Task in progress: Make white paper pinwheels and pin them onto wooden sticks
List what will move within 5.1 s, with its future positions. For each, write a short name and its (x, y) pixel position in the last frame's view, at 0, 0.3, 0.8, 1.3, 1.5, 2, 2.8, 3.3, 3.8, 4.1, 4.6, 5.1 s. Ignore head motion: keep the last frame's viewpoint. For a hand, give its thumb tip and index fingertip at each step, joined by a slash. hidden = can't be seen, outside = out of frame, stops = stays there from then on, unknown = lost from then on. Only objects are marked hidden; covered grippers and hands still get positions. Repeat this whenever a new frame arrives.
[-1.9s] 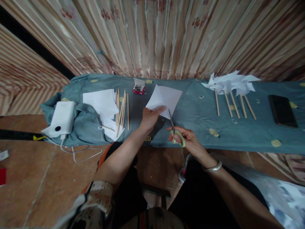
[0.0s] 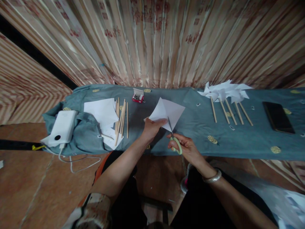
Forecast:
white paper square: (166, 113) (167, 113) (167, 114) (165, 111) (164, 109) (164, 109) (167, 113) (172, 115) (170, 116) (176, 123) (170, 114) (166, 111)
scissors with pale green handles: (173, 137) (173, 137) (174, 137) (174, 138) (175, 138) (179, 138) (186, 124) (189, 122) (190, 122) (195, 121) (192, 125) (182, 139)
left hand: (169, 120)/(165, 120) (169, 121)/(166, 120) (171, 122)/(167, 121) (167, 118)/(163, 116) (166, 117)/(162, 115) (166, 116)/(162, 115) (169, 117)/(166, 115) (171, 120)/(168, 119) (172, 122)/(168, 117) (172, 126)/(171, 125) (167, 117)/(165, 117) (164, 114)/(162, 115)
right hand: (169, 142)/(166, 140) (169, 142)/(166, 140) (169, 143)/(167, 140) (171, 143)/(167, 142) (174, 144)/(170, 143) (179, 146)/(175, 145) (174, 131)/(179, 126) (178, 128)/(181, 124) (180, 127)/(181, 124) (185, 127)/(188, 122) (188, 131)/(182, 127) (184, 145)/(177, 144)

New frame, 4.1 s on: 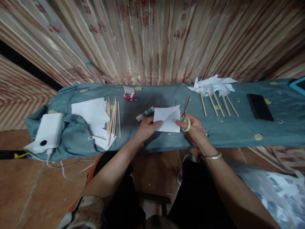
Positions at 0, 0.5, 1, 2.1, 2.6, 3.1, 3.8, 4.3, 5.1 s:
white paper square: (167, 119) (160, 111) (157, 108) (158, 109) (160, 111) (161, 112) (161, 113) (161, 112) (157, 108)
scissors with pale green handles: (184, 116) (182, 120) (173, 134) (173, 134) (173, 133) (173, 133) (172, 132) (172, 132) (176, 126)
left hand: (164, 122)/(162, 122) (158, 114)/(156, 114) (155, 111)/(153, 112) (156, 113)/(154, 113) (158, 114)/(156, 114) (159, 116)/(158, 115) (160, 115)/(158, 116) (160, 115)/(158, 116) (156, 112)/(154, 113)
right hand: (175, 122)/(179, 117) (178, 126)/(173, 123) (175, 140)/(168, 139) (172, 141)/(168, 139) (171, 140)/(167, 138) (171, 140)/(168, 138) (169, 139)/(167, 137) (169, 139)/(167, 137) (173, 131)/(170, 130)

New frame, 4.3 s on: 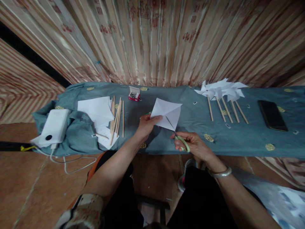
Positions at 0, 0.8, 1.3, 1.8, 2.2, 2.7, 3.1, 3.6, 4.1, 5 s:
white paper square: (166, 114) (162, 109) (170, 115) (171, 117) (174, 127) (171, 130) (165, 114) (155, 103) stops
scissors with pale green handles: (176, 135) (181, 129) (187, 119) (193, 114) (190, 117) (189, 116) (199, 110) (162, 135) (159, 134) (162, 133)
left hand: (165, 117)/(163, 117) (162, 113)/(159, 114) (169, 120)/(166, 119) (168, 118)/(166, 116) (167, 116)/(167, 116) (171, 124)/(168, 123) (160, 111)/(156, 111) (149, 102)/(147, 103) (151, 103)/(149, 103) (151, 104)/(148, 104)
right hand: (173, 142)/(171, 140) (178, 135)/(174, 133) (174, 126)/(180, 121) (180, 119)/(184, 114) (181, 127)/(181, 118) (180, 125)/(181, 117) (194, 111)/(189, 112) (159, 140)/(154, 139) (155, 139)/(153, 138) (158, 137)/(155, 136)

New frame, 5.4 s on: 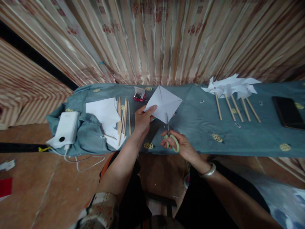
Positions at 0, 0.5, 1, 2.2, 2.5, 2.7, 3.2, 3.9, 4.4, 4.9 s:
white paper square: (163, 104) (162, 104) (162, 105) (166, 108) (167, 109) (167, 109) (167, 109) (163, 115) (162, 117) (156, 105)
scissors with pale green handles: (169, 134) (169, 135) (168, 135) (170, 134) (171, 134) (171, 133) (171, 133) (174, 135) (177, 137) (172, 140)
left hand: (159, 106)/(155, 105) (159, 106)/(155, 105) (158, 106)/(155, 105) (162, 109)/(158, 109) (163, 110)/(159, 110) (163, 110)/(159, 109) (162, 110)/(159, 110) (161, 112)/(160, 113) (159, 113)/(158, 114) (153, 106)/(150, 104)
right hand: (165, 138)/(162, 137) (163, 140)/(162, 138) (162, 140)/(162, 138) (164, 138)/(164, 136) (164, 137)/(164, 136) (165, 137)/(164, 137) (164, 137)/(164, 137) (169, 144)/(170, 142) (172, 147)/(173, 143) (168, 150)/(166, 146)

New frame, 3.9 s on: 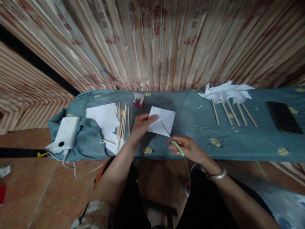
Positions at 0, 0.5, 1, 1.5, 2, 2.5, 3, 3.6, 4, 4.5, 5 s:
white paper square: (162, 120) (160, 121) (154, 111) (160, 112) (157, 112) (161, 112) (162, 112) (161, 111) (160, 112) (159, 112) (161, 113)
left hand: (159, 117)/(158, 118) (157, 118)/(156, 119) (152, 111)/(149, 109) (158, 114)/(155, 112) (156, 112)/(154, 113) (160, 113)/(157, 114) stops
right hand: (167, 148)/(168, 146) (170, 151)/(171, 148) (167, 154)/(165, 150) (165, 147)/(165, 147) (166, 146)/(162, 148) (165, 142)/(160, 144) (165, 142)/(161, 143) (164, 143)/(160, 144) stops

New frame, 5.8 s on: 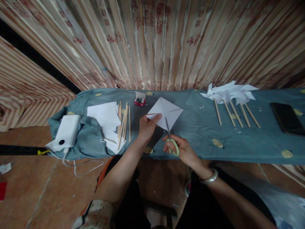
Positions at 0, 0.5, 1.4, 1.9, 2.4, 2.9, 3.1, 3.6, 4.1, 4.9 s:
white paper square: (164, 113) (164, 114) (164, 114) (164, 114) (164, 115) (159, 112) (161, 116) (174, 131) (169, 133) (169, 133)
scissors with pale green handles: (170, 138) (170, 138) (170, 138) (170, 138) (170, 138) (175, 150) (189, 147) (199, 131) (198, 132) (184, 124)
left hand: (163, 114)/(160, 115) (163, 114)/(160, 115) (163, 115)/(160, 116) (163, 116)/(160, 116) (163, 116)/(160, 117) (158, 113)/(154, 113) (160, 117)/(157, 115) (167, 128)/(168, 122) (156, 132)/(158, 124) (150, 126)/(153, 118)
right hand: (164, 142)/(163, 142) (164, 142)/(163, 143) (164, 142)/(164, 143) (164, 142)/(164, 143) (164, 142)/(164, 144) (171, 160)/(170, 158) (184, 155)/(184, 149) (199, 138)/(205, 130) (199, 136)/(203, 134) (186, 126)/(184, 121)

